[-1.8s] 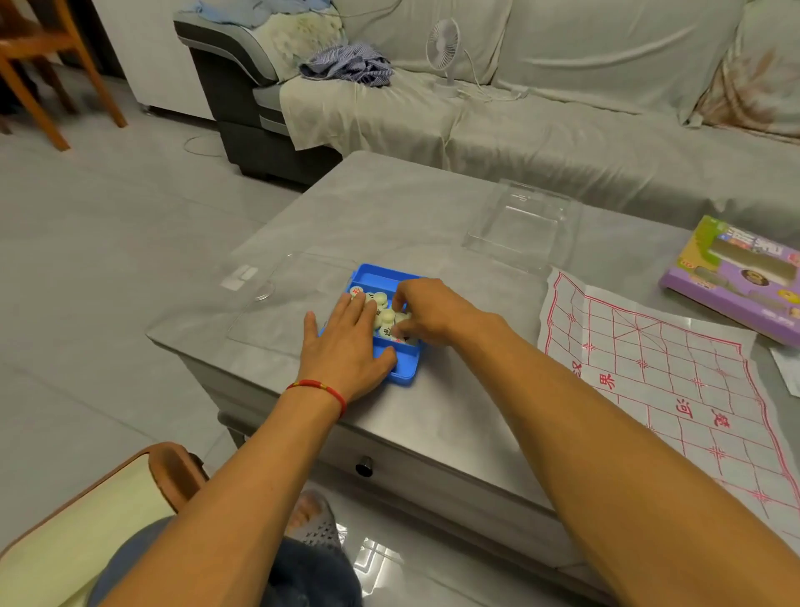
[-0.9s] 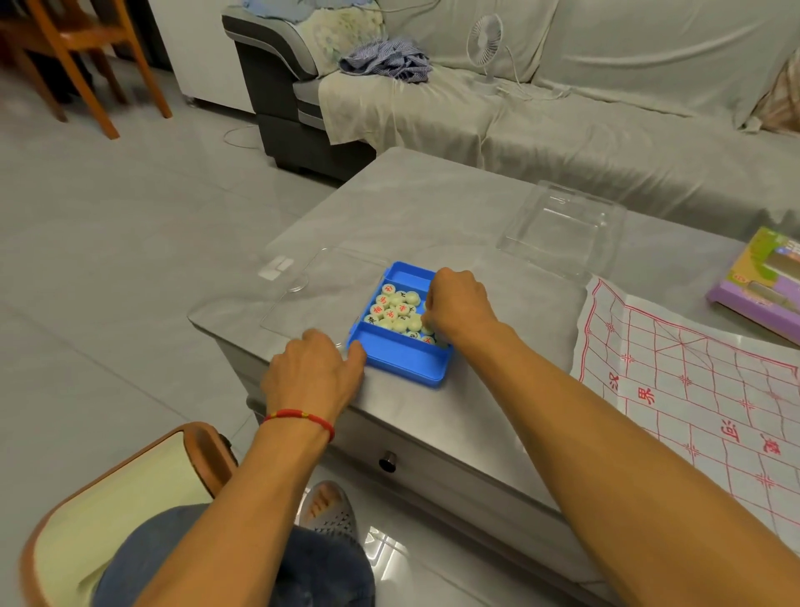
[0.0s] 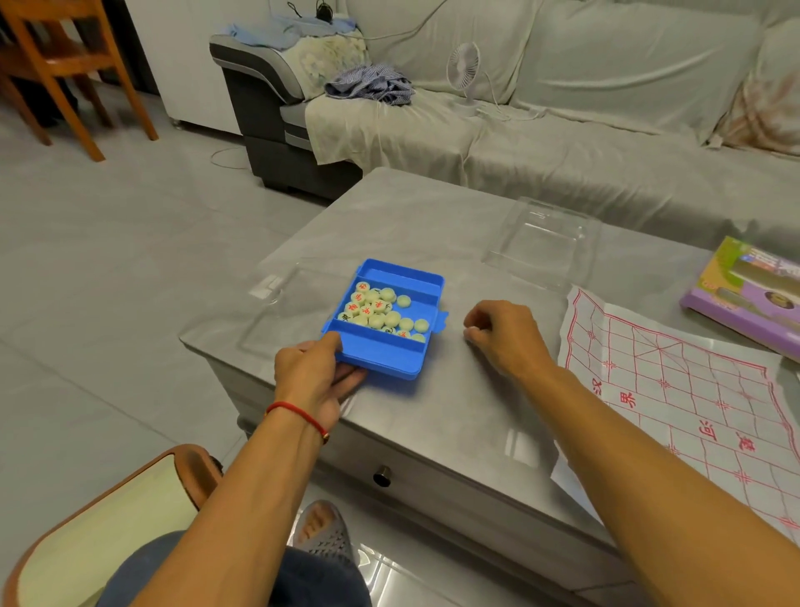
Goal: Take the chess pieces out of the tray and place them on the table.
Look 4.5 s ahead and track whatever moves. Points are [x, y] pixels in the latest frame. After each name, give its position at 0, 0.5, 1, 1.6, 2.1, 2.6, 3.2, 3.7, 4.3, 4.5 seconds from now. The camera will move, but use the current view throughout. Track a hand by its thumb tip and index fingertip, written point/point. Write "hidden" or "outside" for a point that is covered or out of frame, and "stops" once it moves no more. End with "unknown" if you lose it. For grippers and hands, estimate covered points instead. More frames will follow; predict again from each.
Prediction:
few round cream chess pieces: hidden hidden [406, 330] [468, 304] [465, 317] [465, 317] hidden hidden hidden hidden
few round cream chess pieces: hidden hidden hidden hidden hidden hidden hidden [389, 324] [480, 314] hidden
left hand: [348, 345]/[349, 340] [349, 349]/[347, 345] [344, 351]/[344, 345] [344, 349]/[344, 343] [344, 352]/[346, 344] [343, 354]/[342, 345] [346, 353]/[342, 344] [348, 351]/[340, 342] [352, 348]/[333, 336] [353, 349]/[333, 336]
right hand: [471, 330]/[469, 326] [412, 327]/[408, 325] [401, 346]/[410, 331] [467, 301]/[475, 305] [392, 374]/[387, 365] [402, 387]/[408, 377] [380, 327]/[377, 304] [385, 330]/[381, 318] [474, 316]/[477, 306] [450, 310]/[450, 298]

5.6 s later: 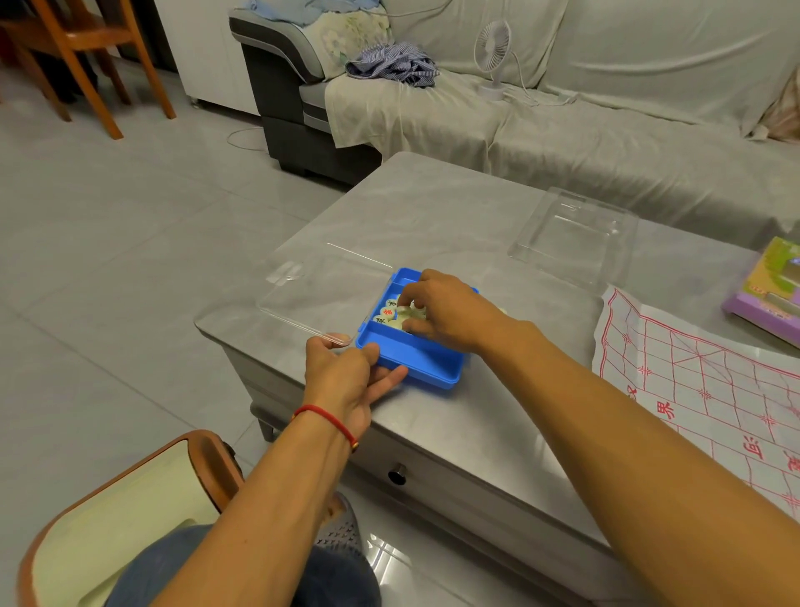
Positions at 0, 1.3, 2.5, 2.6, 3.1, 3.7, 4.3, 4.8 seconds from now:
blue plastic tray with clear hinged lid: [416, 328] [417, 324] [405, 324] stops
few round cream chess pieces: [410, 313] [503, 288] hidden hidden hidden hidden hidden hidden
few round cream chess pieces: hidden hidden hidden hidden [422, 311] [451, 277] hidden hidden
left hand: [380, 349]/[361, 337] [375, 347]/[358, 335] [366, 348]/[348, 337] stops
right hand: [403, 322]/[402, 303] [496, 292]/[499, 283] [416, 322]/[410, 293] [415, 324]/[407, 293] [419, 315]/[410, 297] [450, 281]/[450, 273] [442, 307]/[437, 294] [410, 322]/[399, 304]

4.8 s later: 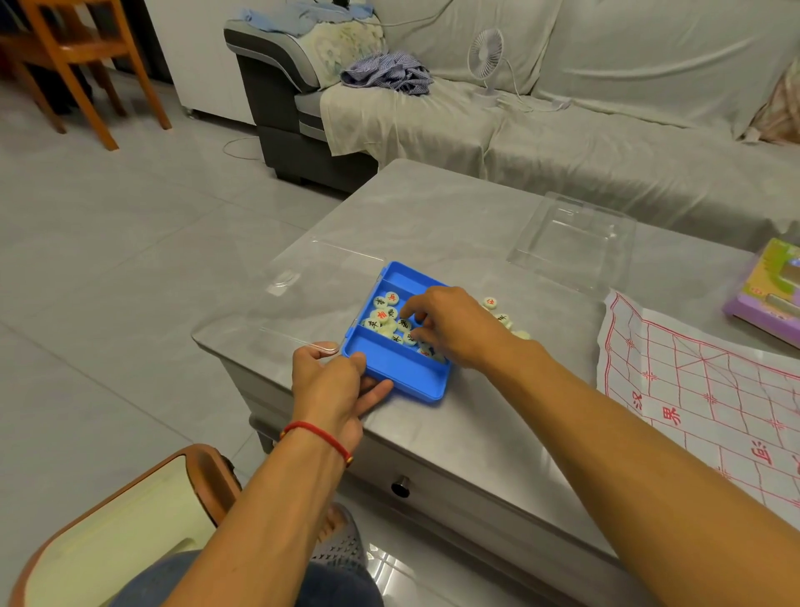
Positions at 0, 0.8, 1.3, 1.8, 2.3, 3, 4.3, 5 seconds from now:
few round cream chess pieces: hidden [411, 326] [490, 309] hidden hidden hidden hidden hidden
few round cream chess pieces: hidden hidden hidden hidden [397, 327] [401, 326] [497, 317] hidden
round cream chess piece: hidden hidden hidden hidden hidden [452, 416] [452, 416] [481, 372]
left hand: [363, 361]/[347, 345] [364, 360]/[346, 346] [363, 361]/[347, 346] [362, 362]/[349, 346] [363, 363]/[360, 353] [363, 365]/[363, 356] [358, 367]/[356, 357] [350, 368]/[350, 359]
right hand: [411, 331]/[399, 313] [411, 326]/[406, 322] [492, 306]/[492, 303] [394, 333]/[376, 312] [399, 338]/[388, 320] [395, 341]/[391, 321] [506, 320]/[497, 313] [418, 440]/[426, 419]

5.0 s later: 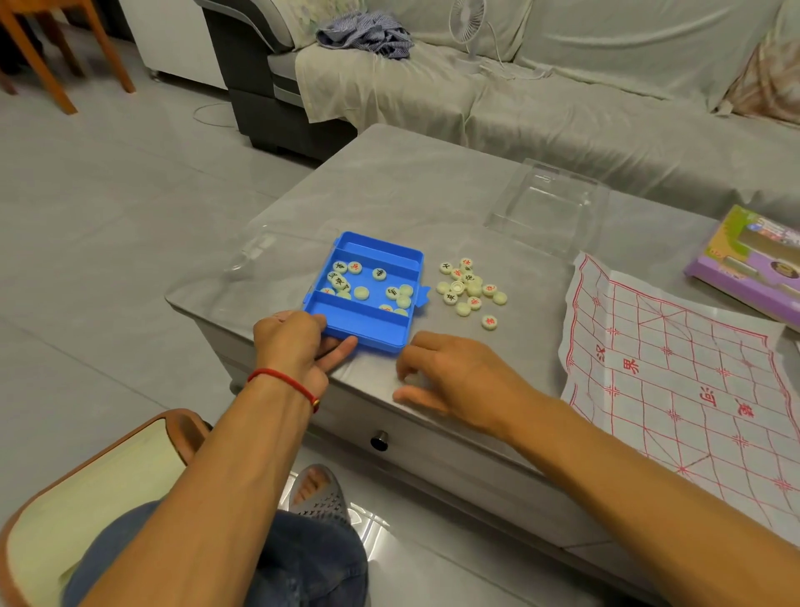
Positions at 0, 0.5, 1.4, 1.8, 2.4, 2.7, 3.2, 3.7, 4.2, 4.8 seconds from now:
round cream chess piece: [446, 310] [461, 297] hidden hidden hidden hidden hidden hidden hidden hidden
few round cream chess pieces: hidden hidden [398, 286] [403, 287] [460, 271] hidden hidden hidden hidden hidden
few round cream chess pieces: hidden hidden hidden hidden hidden hidden [396, 274] [466, 252] hidden hidden
right hand: [393, 392]/[401, 373] [458, 313]/[459, 298] [394, 296]/[393, 281] [400, 295]/[394, 279] [461, 264]/[460, 265] [394, 291]/[394, 274] [395, 270]/[388, 264] [458, 254]/[463, 249] [443, 262]/[445, 250] [367, 293]/[349, 276]

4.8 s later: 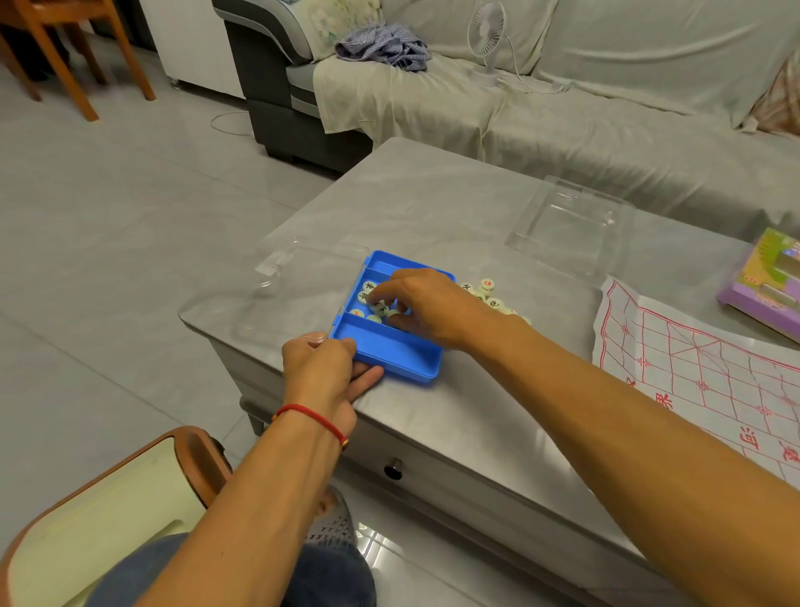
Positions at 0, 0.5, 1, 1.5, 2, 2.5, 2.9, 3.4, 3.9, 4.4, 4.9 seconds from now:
few round cream chess pieces: [381, 307] [385, 311] [418, 277] [478, 286] hidden hidden hidden hidden hidden hidden hidden
few round cream chess pieces: hidden hidden [372, 291] [370, 290] [369, 290] [375, 300] [386, 308] [499, 282] hidden hidden hidden
right hand: [386, 315]/[367, 298] [384, 315]/[372, 300] [423, 284]/[409, 274] [478, 285]/[469, 278] [378, 294]/[368, 280] [375, 308]/[363, 295] [384, 311]/[380, 301] [498, 282]/[499, 276] [390, 311]/[381, 291] [370, 315]/[368, 303] [370, 306]/[373, 292]

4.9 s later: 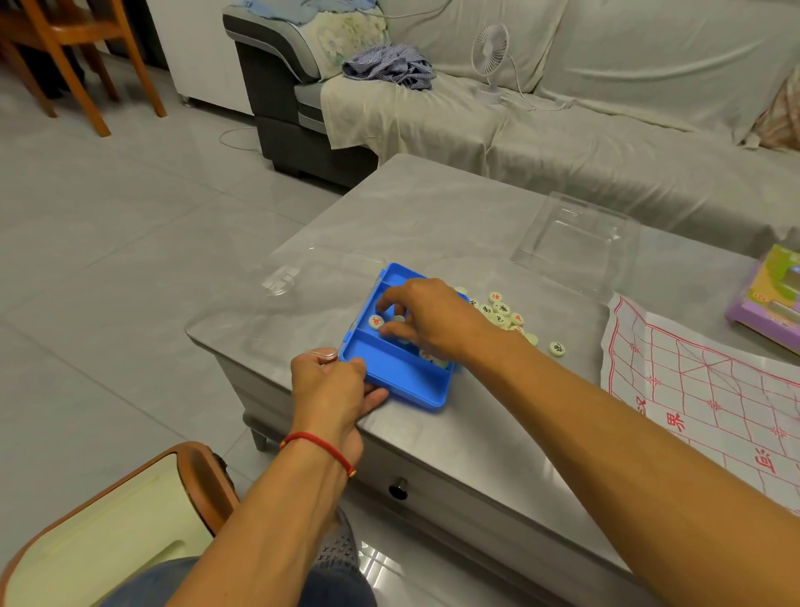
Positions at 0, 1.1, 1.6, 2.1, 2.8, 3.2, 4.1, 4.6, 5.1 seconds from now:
blue plastic tray with clear hinged lid: [404, 335] [397, 326] [395, 327] [395, 328] [418, 302] [434, 288] [557, 275] [643, 240] [714, 270]
few round cream chess pieces: [384, 320] [469, 297] hidden hidden hidden hidden hidden hidden hidden
pair of round cream chess pieces: [434, 358] [424, 349] [420, 347] [463, 279] hidden hidden hidden hidden hidden
left hand: [359, 366]/[351, 352] [351, 364]/[343, 347] [351, 361]/[339, 345] [352, 363]/[351, 350] [371, 342]/[342, 281] [396, 317]/[407, 301] [521, 316]/[529, 292] [619, 263]/[591, 236] [689, 277]/[666, 263]
right hand: [375, 322]/[378, 308] [470, 300]/[469, 281] [423, 350]/[410, 336] [462, 286]/[465, 274] [468, 301]/[453, 299] [500, 284]/[475, 284] [592, 261]/[561, 266] [745, 320]/[734, 304] outside

